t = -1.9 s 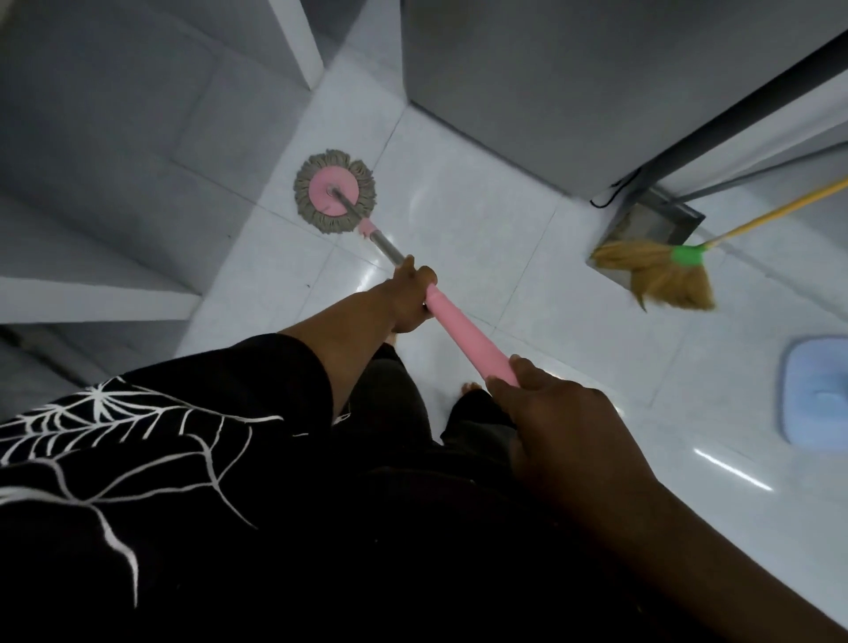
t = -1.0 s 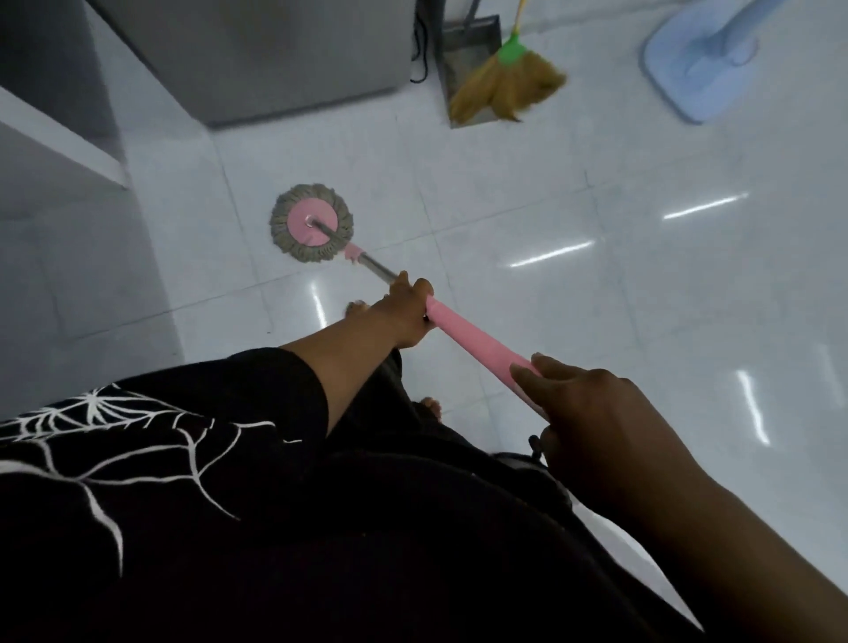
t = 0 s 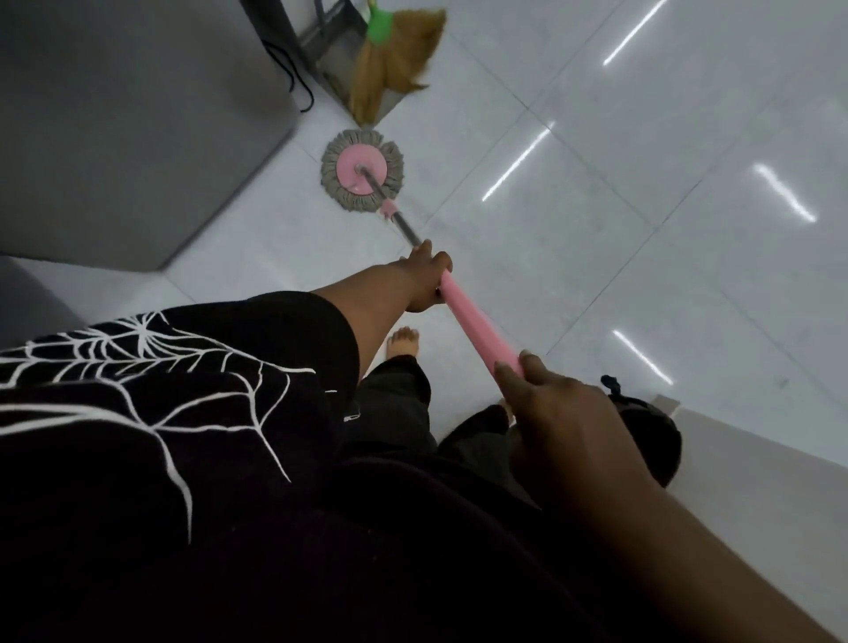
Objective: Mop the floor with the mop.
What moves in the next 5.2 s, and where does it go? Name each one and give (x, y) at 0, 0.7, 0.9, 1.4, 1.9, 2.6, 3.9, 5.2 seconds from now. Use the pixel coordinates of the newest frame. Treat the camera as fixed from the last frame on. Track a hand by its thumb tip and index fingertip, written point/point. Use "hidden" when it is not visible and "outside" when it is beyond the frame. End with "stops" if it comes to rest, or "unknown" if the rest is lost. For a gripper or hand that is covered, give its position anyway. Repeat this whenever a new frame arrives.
pink spin mop: (408, 232) (428, 376) (428, 413) (438, 306) (446, 244) (381, 418) (539, 418) (670, 358)
left hand: (445, 296)/(444, 267) (445, 428)/(457, 397) (438, 465)/(452, 435) (425, 376)/(446, 355) (433, 298)/(462, 276) (363, 466)/(393, 438) (487, 442)/(517, 416) (586, 382)/(620, 361)
right hand: (510, 419)/(493, 352) outside/(453, 606) outside outside/(398, 544) (374, 424)/(413, 369) outside outside/(486, 584) (604, 516)/(623, 479)

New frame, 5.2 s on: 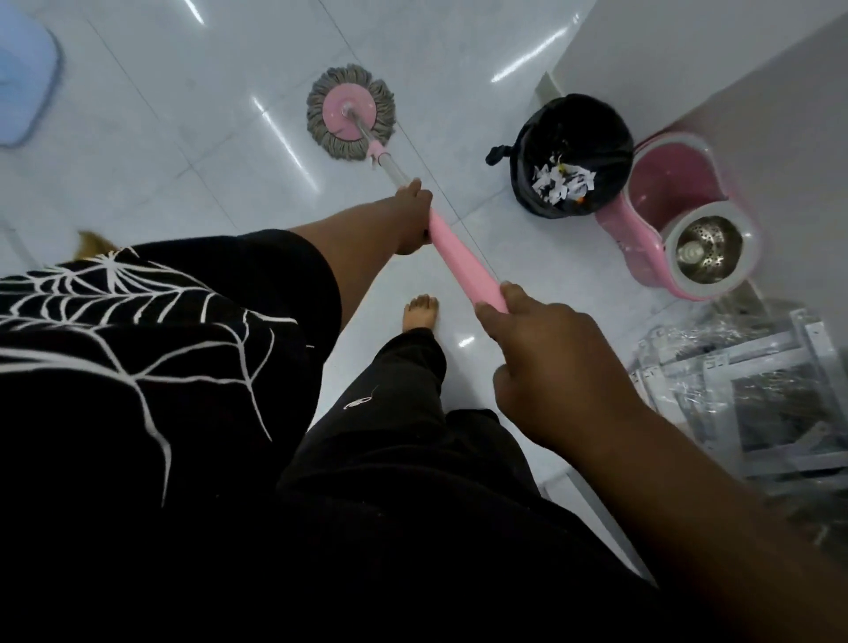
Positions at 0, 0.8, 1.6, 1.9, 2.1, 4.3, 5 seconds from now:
pink spin mop: (395, 171) (551, 347) (578, 261) (545, 100) (526, 17) outside (432, 363)
left hand: (431, 240)/(423, 191) (565, 385)/(558, 336) (597, 320)/(587, 274) (555, 198)/(551, 154) (525, 129)/(527, 84) (508, 87)/(529, 58) (444, 414)/(459, 379)
right hand: (502, 352)/(480, 303) (726, 639)/(672, 551) (768, 559)/(730, 474) (677, 339)/(652, 283) (622, 194)/(608, 153) (530, 151)/(536, 110) outside/(402, 618)

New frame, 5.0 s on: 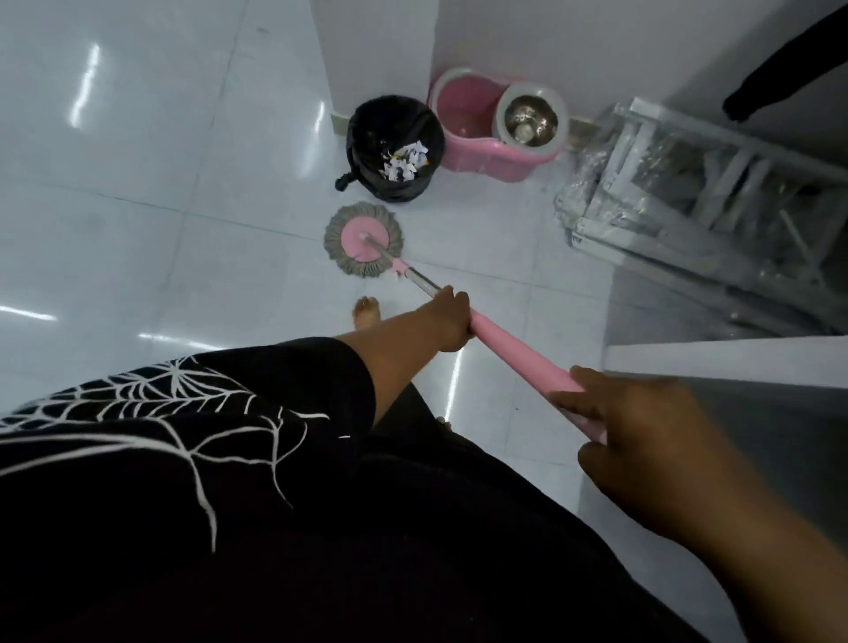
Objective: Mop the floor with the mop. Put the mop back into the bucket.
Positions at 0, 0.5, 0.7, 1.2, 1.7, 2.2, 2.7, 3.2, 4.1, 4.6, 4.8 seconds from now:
pink spin mop: (424, 284) (528, 327) (531, 292) (560, 137) outside outside outside outside outside outside outside
left hand: (471, 331)/(459, 305) (538, 380)/(538, 355) (536, 354)/(539, 329) (567, 202)/(560, 199) (608, 63)/(596, 53) (620, 42)/(615, 22) (612, 13)/(607, 6) outside outside outside outside
right hand: (590, 451)/(551, 411) (652, 597)/(626, 525) (642, 529)/(614, 465) outside/(733, 11) outside outside outside outside outside outside outside

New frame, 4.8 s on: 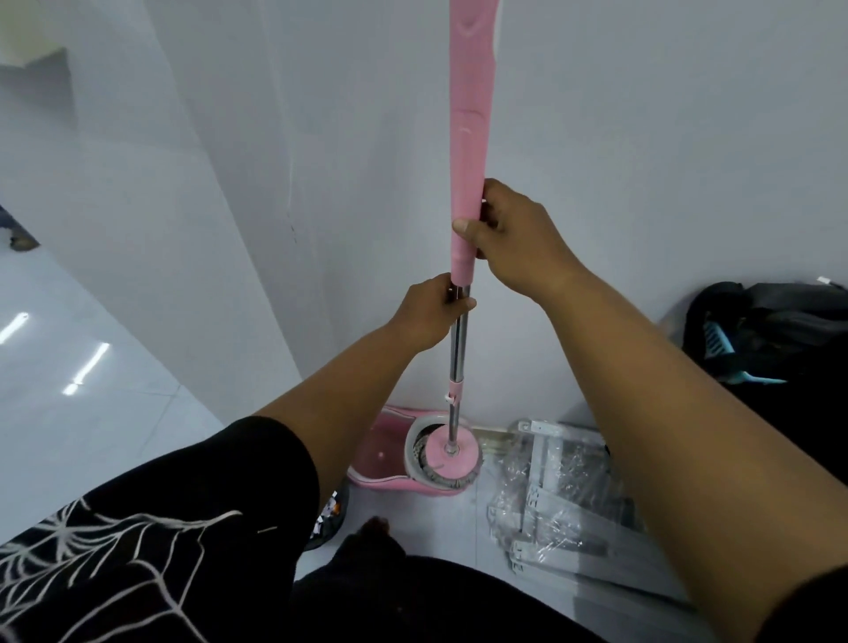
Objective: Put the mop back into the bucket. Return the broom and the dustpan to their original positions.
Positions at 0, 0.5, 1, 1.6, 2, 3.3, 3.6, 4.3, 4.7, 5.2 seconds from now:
pink spin mop: (458, 339) (415, 269) (377, 272) (370, 268) (379, 272) (343, 376) hidden hidden hidden hidden
left hand: (471, 296)/(466, 296) (431, 251)/(427, 255) (391, 260)/(388, 265) (374, 254)/(369, 263) (375, 268)/(359, 267) outside unknown
right hand: (459, 217)/(459, 201) (406, 164)/(410, 153) (354, 189)/(360, 183) (346, 200)/(354, 203) (368, 229)/(371, 217) outside outside unknown

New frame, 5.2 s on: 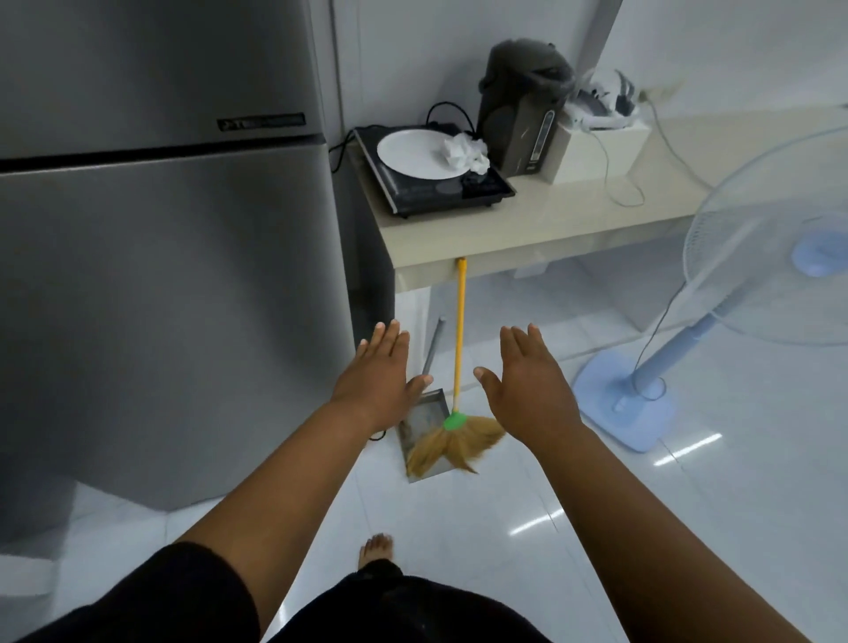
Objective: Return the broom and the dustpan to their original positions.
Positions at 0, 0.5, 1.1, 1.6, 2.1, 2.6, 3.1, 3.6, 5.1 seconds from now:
straw broom with yellow handle: (456, 415) (456, 415) (456, 415) (452, 410) (453, 423) (487, 417) (523, 441) (541, 521) outside
gray long-handled dustpan: (425, 424) (425, 424) (425, 424) (431, 416) (440, 436) (456, 421) (482, 432) (497, 485) outside
left hand: (427, 368)/(402, 323) (414, 298)/(398, 266) (431, 296)/(414, 286) (450, 317)/(443, 312) (470, 324)/(471, 320) (486, 306)/(484, 308) (535, 313)/(535, 313) (601, 400)/(602, 400) outside
right hand: (479, 364)/(508, 326) (449, 284)/(475, 258) (464, 268)/(478, 260) (452, 271)/(456, 277) (482, 309)/(481, 311) (523, 286)/(527, 290) (584, 282)/(586, 291) (701, 390)/(706, 406) unknown

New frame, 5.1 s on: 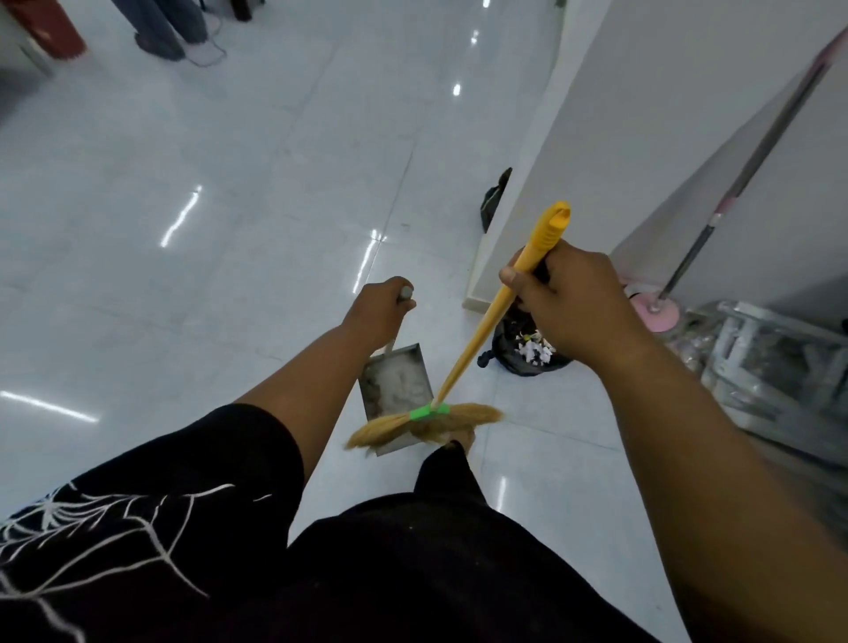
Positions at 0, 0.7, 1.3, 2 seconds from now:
straw broom with yellow handle: (439, 399) (526, 275) (536, 249) (516, 259)
gray long-handled dustpan: (398, 387) (484, 289) (494, 271) (501, 261)
left hand: (407, 300)/(407, 295) (498, 228)/(498, 227) (514, 225)/(519, 225) (521, 217)/(525, 219)
right hand: (505, 266)/(509, 276) (598, 181)/(597, 194) (598, 184)/(595, 193) (559, 192)/(562, 201)

